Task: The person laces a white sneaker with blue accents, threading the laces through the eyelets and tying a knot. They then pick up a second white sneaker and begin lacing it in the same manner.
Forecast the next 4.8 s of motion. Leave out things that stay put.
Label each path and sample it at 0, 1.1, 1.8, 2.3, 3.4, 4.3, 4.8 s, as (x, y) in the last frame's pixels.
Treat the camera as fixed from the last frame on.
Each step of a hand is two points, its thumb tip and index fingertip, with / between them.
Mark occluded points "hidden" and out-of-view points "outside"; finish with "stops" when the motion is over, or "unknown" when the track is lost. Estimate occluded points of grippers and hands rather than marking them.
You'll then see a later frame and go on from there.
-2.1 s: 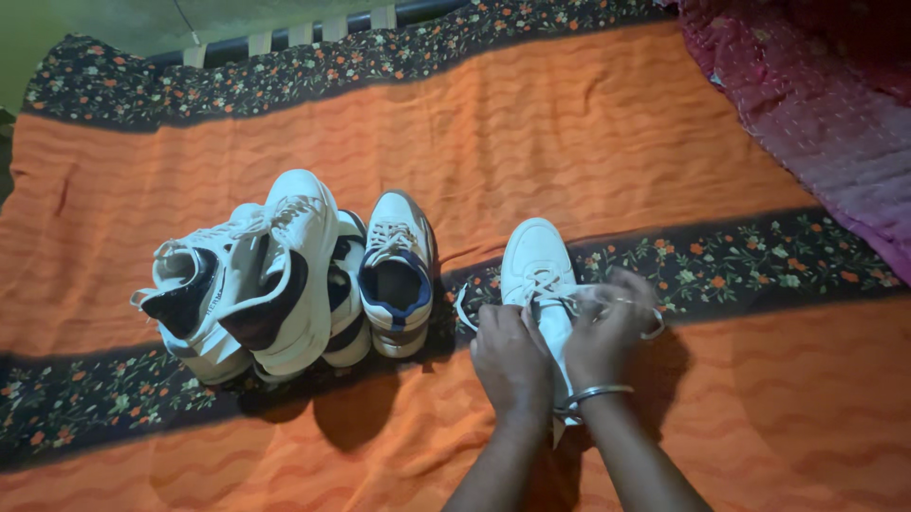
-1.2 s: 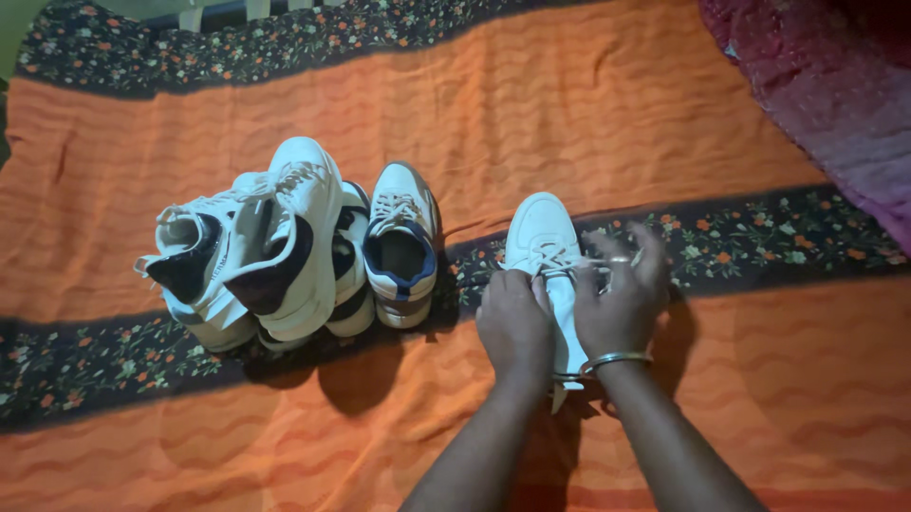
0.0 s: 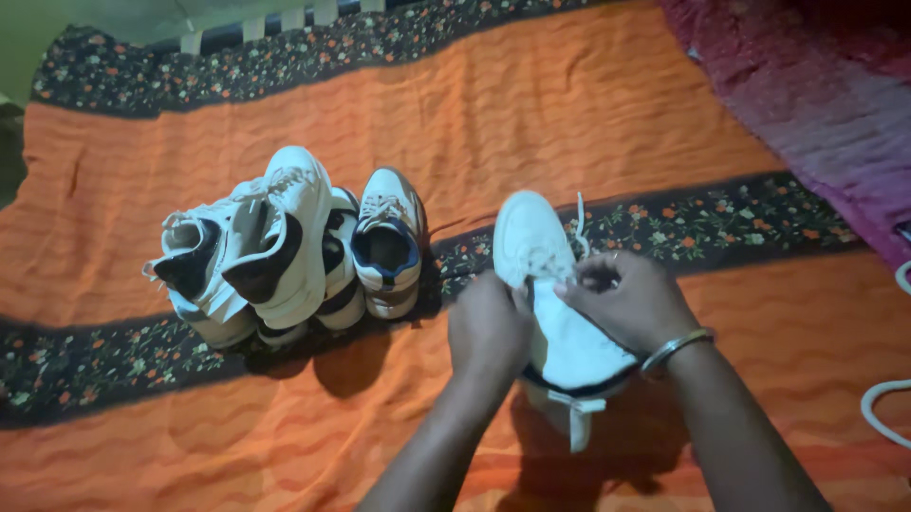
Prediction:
white high-top sneaker: (558, 313) (560, 346) (560, 347) (552, 346) stops
white shoelace: (558, 262) (566, 297) (565, 298) (557, 300) (562, 296) (551, 293) (537, 288)
left hand: (523, 290)/(509, 304) (548, 327)/(537, 312) (535, 319)/(528, 307) (530, 317)/(527, 318) (526, 303)/(528, 284) (519, 313)/(507, 313) (524, 321)/(515, 325)
right hand: (560, 293)/(579, 284) (574, 318)/(578, 301) (568, 322)/(566, 296) (559, 322)/(574, 309) (564, 319)/(576, 323) (561, 305)/(583, 315) (531, 301)/(534, 299)

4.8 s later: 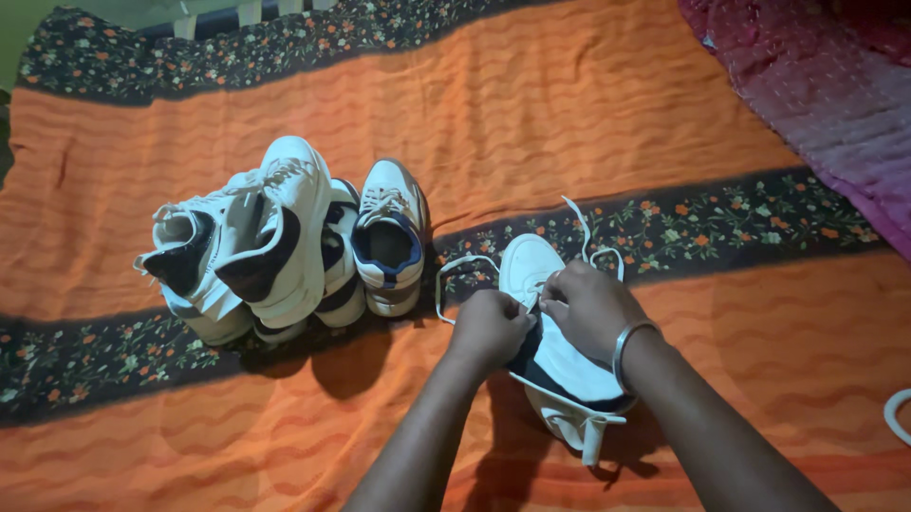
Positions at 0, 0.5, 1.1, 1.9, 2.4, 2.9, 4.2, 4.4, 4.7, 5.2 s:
white shoelace: (549, 284) (547, 287) (547, 289) (549, 283) (562, 280) (571, 282) (590, 274) stops
left hand: (534, 318)/(524, 322) (526, 321)/(515, 323) (528, 321)/(517, 325) (528, 321)/(516, 327) (526, 320)/(516, 326) (527, 319)/(516, 326) (548, 316)/(544, 298) (543, 309)/(540, 294) (544, 310)/(548, 294) (551, 305)/(539, 293)
right hand: (543, 299)/(546, 296) (546, 304)/(549, 299) (545, 306)/(552, 299) (550, 315)/(546, 289) (574, 274)/(575, 253) (598, 272)/(599, 274) (568, 304)/(578, 307) stops

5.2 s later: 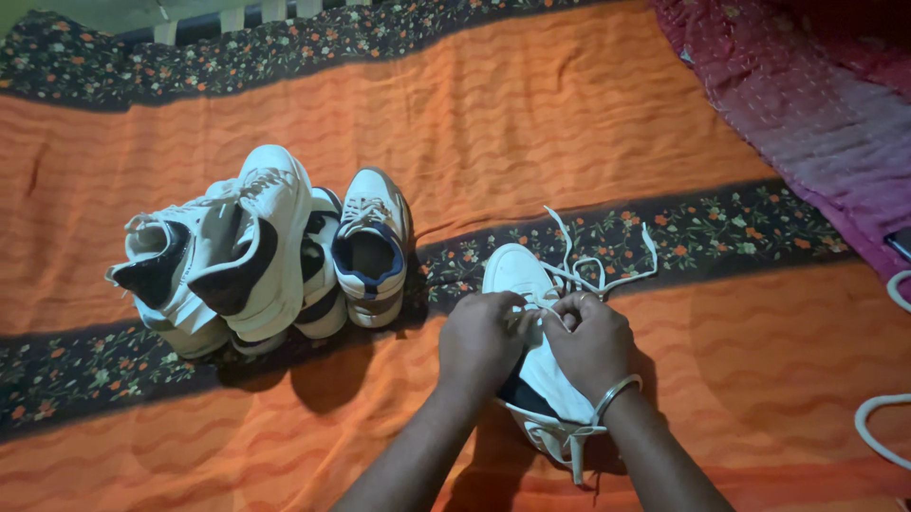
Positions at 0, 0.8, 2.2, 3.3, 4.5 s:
left hand: (532, 316)/(520, 304) (529, 321)/(527, 321) (492, 298)/(501, 324) (491, 274)/(483, 274) (518, 309)/(515, 307)
right hand: (544, 314)/(557, 317) (547, 314)/(558, 317) (571, 304)/(572, 316) (550, 309)/(556, 316) (549, 310)/(558, 315)

